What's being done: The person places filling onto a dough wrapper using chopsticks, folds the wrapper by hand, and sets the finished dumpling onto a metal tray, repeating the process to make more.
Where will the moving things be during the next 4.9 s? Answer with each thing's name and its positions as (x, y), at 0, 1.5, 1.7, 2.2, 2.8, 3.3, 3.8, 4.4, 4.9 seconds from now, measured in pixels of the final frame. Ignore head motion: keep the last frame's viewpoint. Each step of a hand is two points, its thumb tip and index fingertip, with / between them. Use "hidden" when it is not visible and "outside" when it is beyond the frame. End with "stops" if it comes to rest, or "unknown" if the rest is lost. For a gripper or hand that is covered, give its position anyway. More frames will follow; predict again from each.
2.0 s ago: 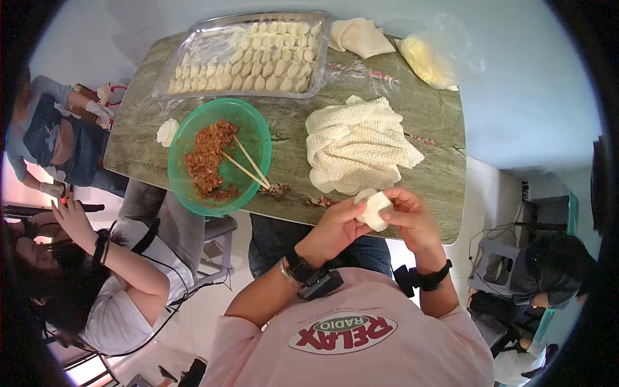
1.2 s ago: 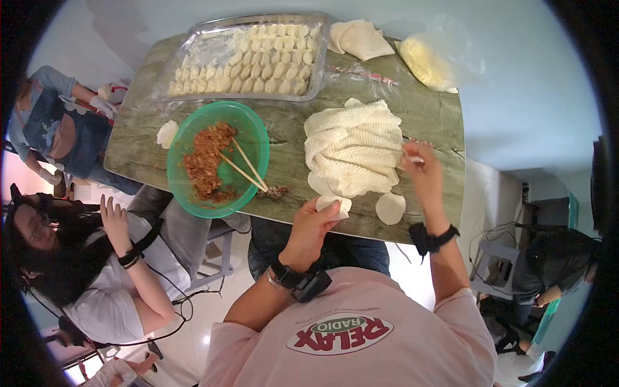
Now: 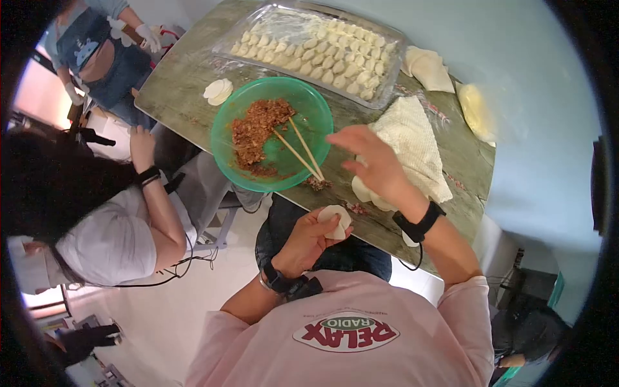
round dough wrapper: (335, 222) (286, 213) (276, 207) (270, 203) (264, 205) (256, 193) (298, 192) (327, 223) (324, 231)
pair of wooden chopsticks: (301, 151) (288, 141) (288, 139) (293, 141) (293, 142) (320, 141) (344, 225) (397, 216) (390, 226)
left hand: (336, 217)/(343, 212) (286, 214)/(293, 205) (275, 207)/(283, 196) (268, 203)/(276, 191) (260, 205)/(270, 193) (240, 189)/(259, 176) (267, 182)/(303, 172) (301, 208)/(336, 203) (306, 220)/(335, 212)
right hand: (346, 164)/(333, 145) (279, 131)/(280, 136) (281, 135)/(282, 136) (292, 127)/(289, 136) (296, 123)/(291, 133) (354, 120)/(336, 131) (360, 269)/(354, 254) (453, 203)/(431, 209) (439, 214)/(420, 219)

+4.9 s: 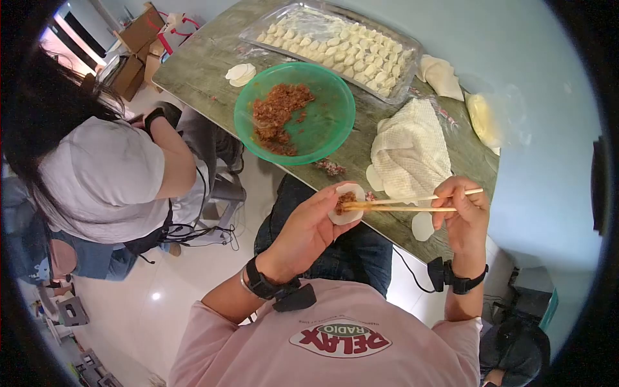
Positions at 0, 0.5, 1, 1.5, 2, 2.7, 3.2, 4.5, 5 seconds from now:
round dough wrapper: (346, 203) (324, 197) (298, 190) (348, 199) (365, 212) (367, 217) (376, 218) (370, 221) (365, 212)
pair of wooden chopsticks: (410, 203) (392, 154) (312, 143) stops
left hand: (330, 189)/(357, 186) (308, 187)/(333, 181) (307, 213)/(301, 168) (354, 211)/(354, 184) (372, 226)/(370, 198) (372, 225)/(373, 202) (369, 220)/(372, 210) (368, 203)/(382, 197) (350, 193)/(382, 199)
right hand: (459, 186)/(440, 194) (438, 144)/(416, 151) (340, 159)/(320, 141) (368, 221)/(371, 196) (375, 224)/(381, 208) (380, 219)/(382, 207) (385, 221)/(384, 210) (380, 219)/(378, 210) (388, 202)/(373, 193)

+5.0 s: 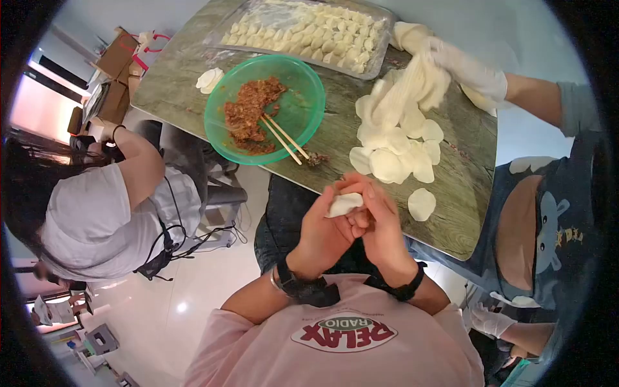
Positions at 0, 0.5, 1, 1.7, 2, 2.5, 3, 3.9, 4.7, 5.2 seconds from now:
round dough wrapper: (345, 203) (355, 219) (351, 199) (371, 199) (365, 191) (399, 56) outside (292, 10) hidden hidden
round dough wrapper: (422, 204) (422, 204) (422, 204) (422, 204) (422, 204) (422, 204) (422, 204) (422, 204) (419, 205) (397, 194)
left hand: (328, 185)/(363, 186) (334, 198)/(352, 204) (319, 178)/(368, 181) (358, 206)/(358, 189) (353, 191)/(349, 184) (334, 174)/(332, 171) (338, 171)/(333, 168) (339, 183)/(338, 170) (336, 168)/(334, 162) (370, 179)/(372, 167)
right hand: (368, 189)/(352, 181) (360, 194)/(338, 199) (397, 186)/(361, 175) (402, 183)/(371, 177) (381, 188)/(364, 174) (404, 57)/(391, 51) outside (291, 16)/(282, 14) (422, 198)/(433, 187) (400, 186)/(403, 181)

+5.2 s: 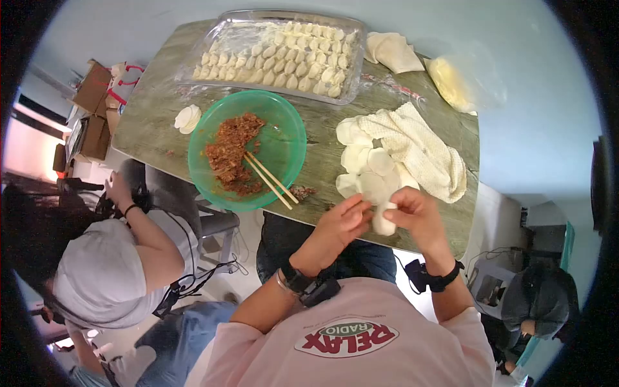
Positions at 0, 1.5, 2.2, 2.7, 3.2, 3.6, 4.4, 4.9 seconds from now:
round dough wrapper: (385, 219) (238, 236) (233, 238) (228, 196) (255, 201) (265, 218) (255, 223) (234, 218)
pair of wooden chopsticks: (271, 179) (279, 107) (266, 112) (293, 126) (318, 228) (344, 183) (317, 182) (269, 125)
left hand: (358, 211)/(358, 195) (228, 232)/(237, 215) (223, 235)/(232, 218) (204, 192)/(224, 176) (221, 197)/(249, 179) (233, 207)/(264, 191) (227, 213)/(258, 199) (209, 212)/(231, 198)
right hand: (387, 212)/(390, 207) (266, 100)/(264, 102) (261, 99)/(256, 109) (304, 109)/(290, 117) (321, 266)/(313, 254) (368, 163)/(354, 175) (318, 149)/(314, 170) (259, 110)/(258, 117)

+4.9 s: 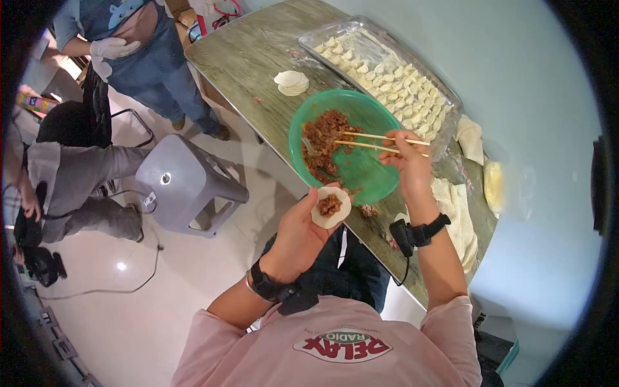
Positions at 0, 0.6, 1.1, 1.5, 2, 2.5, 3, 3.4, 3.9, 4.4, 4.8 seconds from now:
round dough wrapper: (331, 206) (329, 205) (335, 205) (339, 206) (345, 203) (357, 204) (348, 203) (362, 198) (376, 224) (382, 235) (380, 244)
pair of wooden chopsticks: (382, 143) (381, 135) (371, 136) (385, 135) (387, 136) (373, 140) (392, 136) (420, 192) (429, 215) (425, 232) (426, 234)
right hand: (400, 131)/(390, 134) (400, 126)/(389, 129) (383, 125)/(373, 128) (401, 127)/(392, 130) (403, 130)/(393, 132) (386, 131)/(376, 133) (414, 130)/(402, 131) (455, 183)/(440, 186) (469, 208)/(455, 212) (461, 227)/(447, 232) (465, 231)/(450, 236)

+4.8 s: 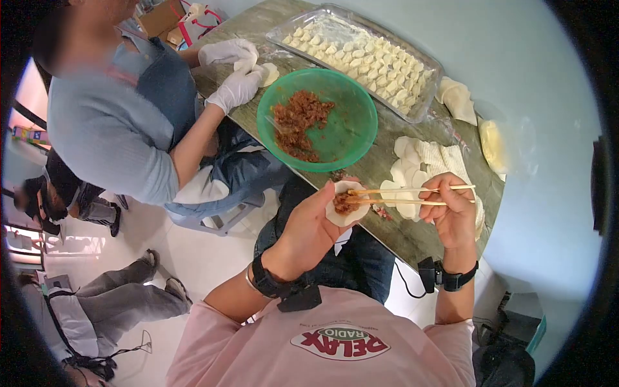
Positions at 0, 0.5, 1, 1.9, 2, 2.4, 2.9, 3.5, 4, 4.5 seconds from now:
round dough wrapper: (347, 203) (335, 201) (299, 199) (365, 212) (368, 210) (383, 220) (382, 224) stops
pair of wooden chopsticks: (411, 195) (402, 184) (325, 153) (319, 157) stops
left hand: (327, 180)/(356, 180) (316, 182)/(345, 181) (276, 183)/(308, 178) (374, 229)/(373, 196) (375, 227)/(372, 194) (382, 234)/(384, 203) (387, 235)/(387, 207) (386, 233)/(384, 207) (383, 236)/(382, 207) (384, 236)/(384, 212)
right hand: (447, 179)/(431, 188) (442, 168)/(425, 177) (320, 165)/(312, 149) (379, 222)/(386, 209) (385, 225)/(398, 204) (393, 228)/(395, 207) (392, 232)/(398, 218) (394, 227)/(397, 216) (395, 225)/(398, 216) (398, 223)/(401, 217)

